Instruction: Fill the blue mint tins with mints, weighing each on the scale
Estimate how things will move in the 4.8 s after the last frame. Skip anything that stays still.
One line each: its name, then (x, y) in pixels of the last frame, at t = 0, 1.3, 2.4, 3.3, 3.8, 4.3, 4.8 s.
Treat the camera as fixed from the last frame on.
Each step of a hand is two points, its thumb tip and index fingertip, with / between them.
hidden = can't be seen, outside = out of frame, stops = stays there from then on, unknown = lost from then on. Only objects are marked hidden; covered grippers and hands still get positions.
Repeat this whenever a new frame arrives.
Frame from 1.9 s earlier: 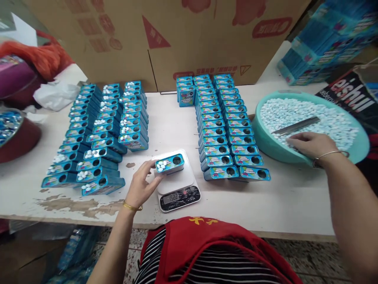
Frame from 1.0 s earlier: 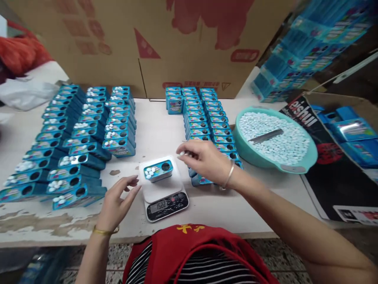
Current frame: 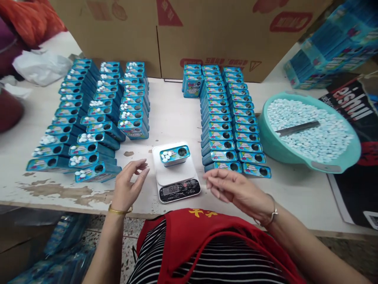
blue mint tin: (175, 155) (175, 155) (178, 155) (176, 123) (191, 84) (193, 90) (193, 90)
blue mint tin: (133, 128) (133, 128) (133, 128) (133, 128) (133, 128) (133, 123) (183, 155)
small handful of white mints: (208, 181) (188, 192) (222, 198) (222, 194) (224, 199) (226, 205) (228, 212)
left hand: (148, 170)/(148, 161) (171, 164)/(167, 166) (175, 167)/(180, 152) (180, 125)/(180, 114) (190, 88)/(191, 77) (138, 131)/(137, 132) (187, 160)/(181, 158)
right hand: (211, 177)/(205, 177) (179, 173)/(173, 183) (217, 185)/(211, 190) (218, 178)/(208, 186) unknown

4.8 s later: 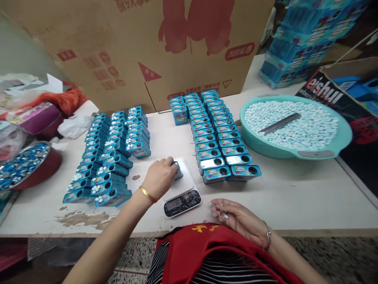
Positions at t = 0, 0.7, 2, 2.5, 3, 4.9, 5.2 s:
blue mint tin: (175, 170) (167, 176) (172, 169) (170, 172) (170, 172) (170, 172) (166, 150)
small handful of white mints: (225, 216) (209, 200) hidden hidden hidden hidden hidden
left hand: (179, 173)/(174, 172) (149, 201)/(149, 199) (177, 179)/(175, 168) (146, 188)/(146, 183) (149, 190)/(150, 186) (169, 184)/(160, 164) (170, 152)/(168, 144)
right hand: (216, 207)/(215, 203) (200, 202)/(201, 202) (194, 144)/(188, 141) (275, 143)/(287, 137) (263, 123)/(268, 127) unknown

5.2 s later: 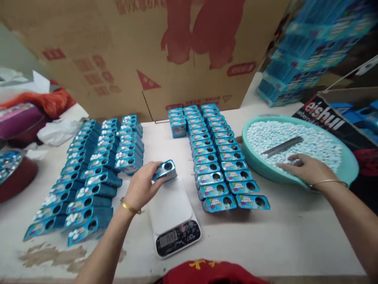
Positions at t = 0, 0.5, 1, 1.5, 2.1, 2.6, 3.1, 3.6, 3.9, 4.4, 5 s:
blue mint tin: (164, 171) (180, 130) (181, 135) stops
blue mint tin: (128, 165) (128, 165) (128, 165) (130, 163) (159, 186) (160, 194) (164, 196) stops
left hand: (168, 175)/(167, 165) (180, 135)/(179, 125) (139, 170)/(138, 161) (131, 171)/(130, 164) (157, 186)/(153, 190) (159, 198)/(158, 185) (138, 216)/(139, 209) (142, 220)/(142, 211) (144, 214)/(144, 206) (142, 221)/(143, 214) (143, 220)/(145, 215)
right hand: (279, 164)/(290, 162) (288, 159)/(286, 158) (186, 120)/(182, 119) (250, 125)/(246, 124) (226, 132)/(223, 126) (178, 143)/(175, 130) (280, 152)/(288, 148) (285, 164)/(287, 157) (285, 156)/(285, 152) (169, 188)/(164, 189) (159, 195)/(154, 192)

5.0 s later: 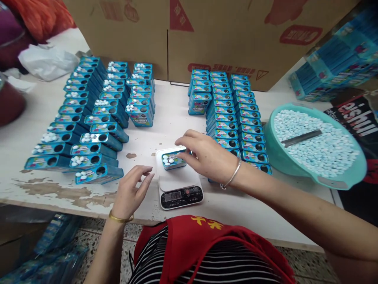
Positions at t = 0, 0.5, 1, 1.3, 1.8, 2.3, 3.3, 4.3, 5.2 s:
blue mint tin: (174, 159) (174, 159) (174, 159) (174, 159) (185, 157) (187, 156) (184, 157) (200, 101) (200, 107)
blue mint tin: (139, 114) (139, 114) (139, 114) (139, 114) (139, 114) (139, 114) (139, 114) (139, 114) (178, 155)
left hand: (152, 176)/(154, 172) (150, 174)/(150, 165) (164, 173)/(167, 155) (166, 168)/(169, 154) (189, 152)/(187, 155) (193, 158)/(191, 157) (184, 176)/(186, 155) (199, 102)/(201, 93) (184, 157)/(178, 158)
right hand: (179, 154)/(172, 150) (264, 137)/(260, 131) (312, 154)/(315, 153) (306, 157)/(308, 155) (311, 153)/(314, 148) (296, 147)/(292, 143) (200, 186)/(191, 192) (207, 187)/(193, 198) (207, 211)/(196, 210)

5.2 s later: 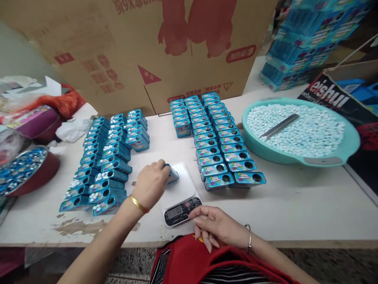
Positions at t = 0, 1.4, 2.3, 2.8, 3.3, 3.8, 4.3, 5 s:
blue mint tin: (170, 174) (173, 180) (176, 180) (176, 180) (176, 180) (176, 180) (172, 180) (181, 132)
small handful of white mints: hidden (283, 131) (170, 173) (183, 187) (199, 203) (198, 208) (201, 210) (202, 204)
left hand: (171, 175)/(166, 178) (161, 190)/(162, 179) (156, 189)/(157, 183) (151, 193)/(152, 186) (166, 188)/(167, 179) (172, 175)/(174, 174) (176, 186)/(175, 171) (178, 131)/(176, 121)
right hand: (193, 217)/(190, 221) (284, 129)/(280, 133) (172, 175)/(168, 178) (198, 193)/(197, 190) (191, 203)/(195, 211) (188, 206)/(193, 217) (189, 209)/(194, 219) (190, 202)/(194, 212)

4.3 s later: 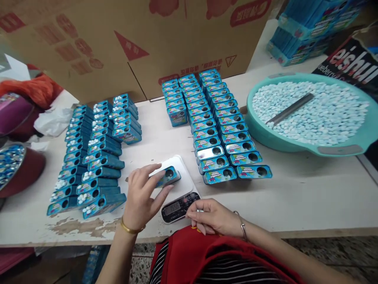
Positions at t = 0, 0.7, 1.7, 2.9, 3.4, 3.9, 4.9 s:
blue mint tin: (167, 176) (175, 121) stops
blue mint tin: (126, 133) (126, 133) (171, 175) (159, 187) (164, 180) (177, 126) (178, 132)
blue mint tin: (125, 124) (125, 124) (125, 124) (125, 124) (125, 124) (125, 124) (162, 169)
small handful of white mints: (199, 211) (201, 205) (218, 234) (170, 173) (207, 174) (229, 185) (219, 221)
left hand: (170, 187)/(169, 171) (171, 120)/(168, 108) (176, 180)/(170, 175) (143, 200)/(143, 196) (168, 186)/(169, 169) (181, 132)/(181, 122) (162, 170)/(156, 169)
right hand: (186, 212)/(192, 221) (187, 205)/(192, 212) (205, 222)/(203, 224) (164, 178)/(162, 182) (191, 177)/(195, 177) (216, 183)/(213, 188) (211, 210)/(207, 210)

